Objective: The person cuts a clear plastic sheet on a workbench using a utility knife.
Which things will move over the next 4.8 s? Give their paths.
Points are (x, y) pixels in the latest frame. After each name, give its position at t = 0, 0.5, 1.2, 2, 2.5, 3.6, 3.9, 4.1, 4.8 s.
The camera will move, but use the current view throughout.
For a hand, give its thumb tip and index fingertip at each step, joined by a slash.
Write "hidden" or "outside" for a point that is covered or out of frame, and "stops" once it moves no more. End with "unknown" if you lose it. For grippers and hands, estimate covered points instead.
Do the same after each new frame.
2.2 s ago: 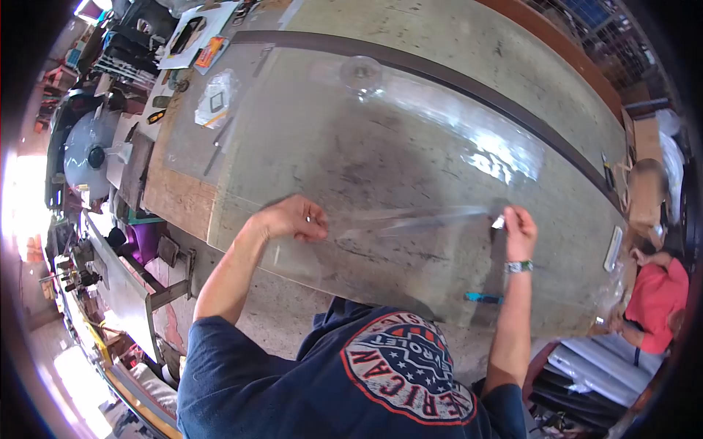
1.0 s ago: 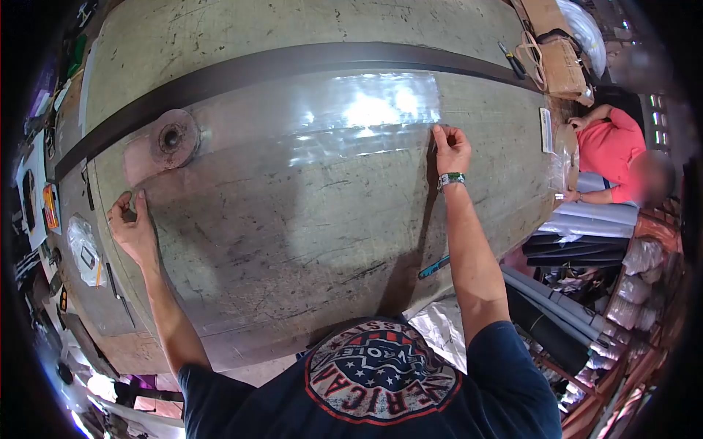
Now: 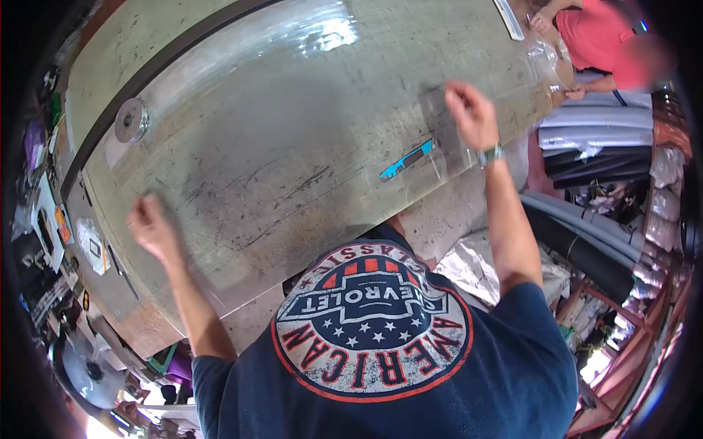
blue utility knife: (408, 160) (403, 165) (411, 93) stops
clear plastic strip: hidden (400, 178) (323, 246) (217, 309) (219, 306) (286, 261) (297, 248) stops
left hand: (149, 198)/(143, 196) (382, 183)/(382, 170) (275, 259)/(261, 259) (179, 329)/(161, 338) (179, 327)/(170, 328) (174, 323)/(168, 322) stops
right hand: (448, 98)/(448, 88) (418, 163)/(417, 157) (339, 258)/(332, 242) (288, 264)/(292, 262) (290, 259)/(292, 255) (389, 207)/(391, 199) (424, 190)/(429, 179) (415, 201)/(421, 187) (414, 186)/(423, 179)

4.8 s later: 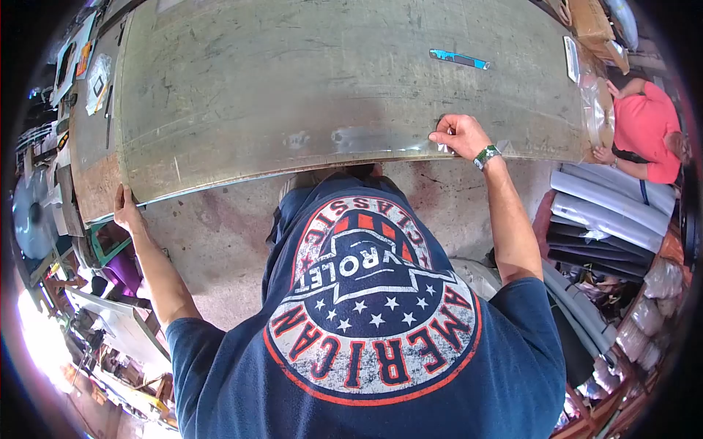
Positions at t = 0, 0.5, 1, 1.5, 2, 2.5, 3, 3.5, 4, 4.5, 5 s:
blue utility knife: (459, 59) (459, 59) (459, 59) (459, 59) (457, 59) (503, 105) (445, 192) (409, 166) (406, 159) (479, 187) (412, 130)
clear plastic strip: (280, 148) (277, 146) (283, 144) (309, 138) (321, 144) (315, 149) (306, 150) (316, 153) (315, 153) (318, 151) (245, 163)
left hand: (126, 186)/(123, 184) (125, 185)/(122, 184) (379, 141)/(405, 126) (374, 141)/(403, 135) (374, 142)/(406, 135) (372, 141)/(403, 133) (369, 138)/(399, 133) (366, 138)/(401, 132) (367, 138)/(401, 132) (364, 129)/(398, 129) (363, 127)/(358, 102)
right hand: (431, 138)/(442, 137) (433, 138)/(450, 135) (434, 139)/(449, 130) (437, 138)/(450, 128) (462, 68)/(461, 56) (502, 84)/(494, 90) (444, 180)/(430, 177) (404, 154)/(399, 149) (397, 144)/(396, 141) (471, 161)/(472, 153) (418, 128)/(421, 120)

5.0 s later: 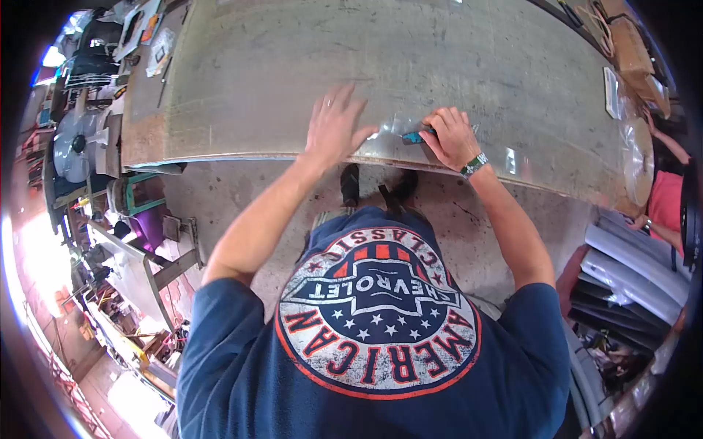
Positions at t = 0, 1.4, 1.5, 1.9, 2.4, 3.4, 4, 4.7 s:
blue utility knife: (423, 136) (438, 128) (438, 128) (438, 128) (438, 128) (435, 126) (467, 85) (467, 70)
clear plastic strip: (258, 136) (266, 53) (268, 54) outside outside outside outside hidden
clear plastic strip: hidden hidden hidden hidden hidden hidden (424, 130) (251, 131)
left hand: (370, 124)/(366, 99) (239, 67)/(251, 80) (231, 71)/(236, 77) (207, 19)/(206, 23) (222, 11)/(211, 14) (300, 79)/(297, 56) (392, 117)/(393, 113) (208, 129)/(209, 128)
right hand: (425, 132)/(429, 124) (303, 6)/(307, 8) outside outside outside (456, 106)/(453, 88) (480, 93)/(484, 90) (306, 131)/(309, 131)

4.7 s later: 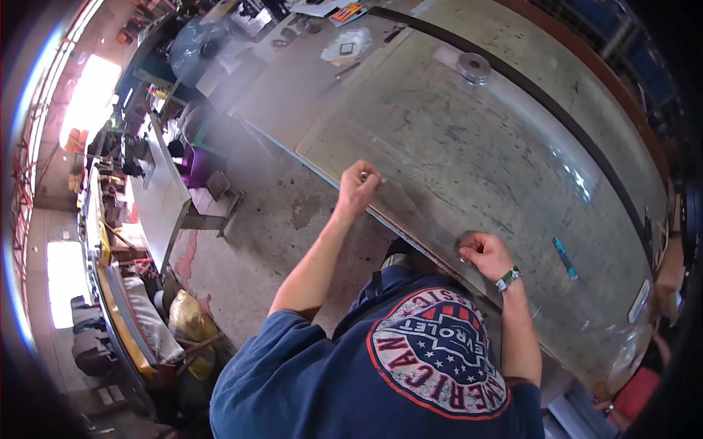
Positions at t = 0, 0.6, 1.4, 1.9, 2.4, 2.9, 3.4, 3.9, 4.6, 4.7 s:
clear plastic strip: (417, 214) (367, 183) (370, 179) (388, 193) (427, 228) (430, 226) (428, 223) (456, 241) (467, 255) (468, 257)
left hand: (377, 176)/(377, 175) (309, 136)/(305, 135) (313, 135)/(306, 130) (311, 137)/(306, 131) (312, 134)/(306, 129) (311, 133)/(306, 128) (310, 133)/(305, 130) (498, 273)/(520, 271) (497, 278)/(514, 288) (497, 279)/(515, 289)
right hand: (462, 251)/(461, 250) (446, 234)/(449, 238) (454, 238)/(457, 244) (473, 257)/(479, 260) (516, 297)/(519, 300) (517, 296)/(523, 298) (519, 297)/(530, 299) (517, 297)/(529, 296) (537, 289)/(548, 291) (561, 270)/(568, 266)

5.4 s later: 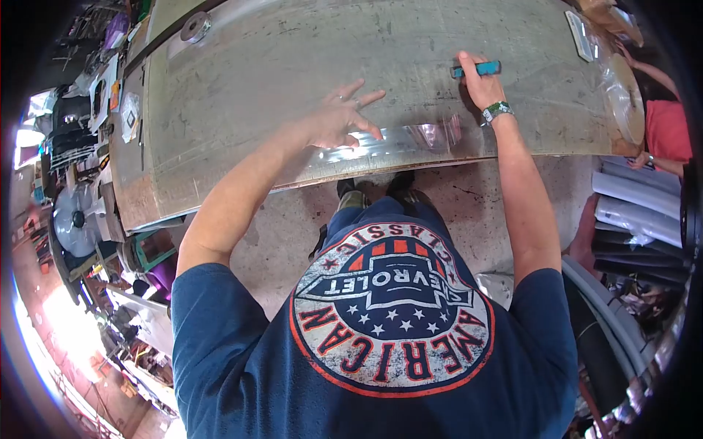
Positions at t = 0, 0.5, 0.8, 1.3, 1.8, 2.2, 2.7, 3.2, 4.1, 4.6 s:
blue utility knife: (477, 69) (405, 185) (388, 166) (383, 163) (445, 154) (402, 130) (407, 124) stops
clear plastic strip: (302, 159) (293, 162) (295, 161) (300, 161) (293, 164) (246, 169) (248, 164) (218, 94) (252, 16) (258, 13)
left hand: (353, 148)/(379, 137) (348, 146)/(377, 136) (347, 146)/(376, 135) (349, 145)/(377, 134) (343, 143)/(375, 137) (337, 146)/(329, 119) (312, 132)/(308, 128) (170, 132)/(172, 131) (167, 67)/(163, 66) (167, 69)/(166, 67)
right hand: (461, 53)/(462, 57) (386, 166)/(382, 165) (369, 153)/(369, 147) (362, 144)/(364, 144) (405, 149)/(419, 137) (395, 137)/(403, 118) (318, 132)/(320, 124) outside/(380, 4) outside (413, 5)/outside

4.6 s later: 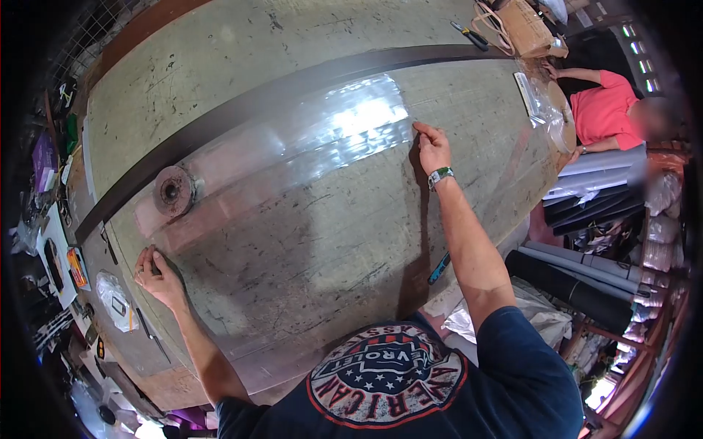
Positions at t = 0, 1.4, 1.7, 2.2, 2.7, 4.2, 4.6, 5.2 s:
blue utility knife: (439, 268) hidden (423, 202) stops
clear plastic strip: (277, 180) (367, 203) hidden hidden hidden hidden hidden hidden
clear plastic strip: hidden (449, 272) (428, 276) (324, 361) (271, 383) (277, 376) (322, 349) (336, 337)
left hand: (155, 254)/(149, 248) (427, 288)/(425, 285) (392, 336)/(388, 338) (304, 386)/(282, 382) (233, 394)/(215, 390) (214, 390)/(206, 390) (210, 386)/(203, 384) (207, 384)/(201, 382)
right hand: (421, 136)/(415, 126) (476, 237)/(479, 231) (441, 202)/(440, 197) (348, 365)/(335, 345) (322, 367)/(327, 360) (345, 346)/(348, 340) (417, 301)/(422, 294) (436, 283)/(442, 275)

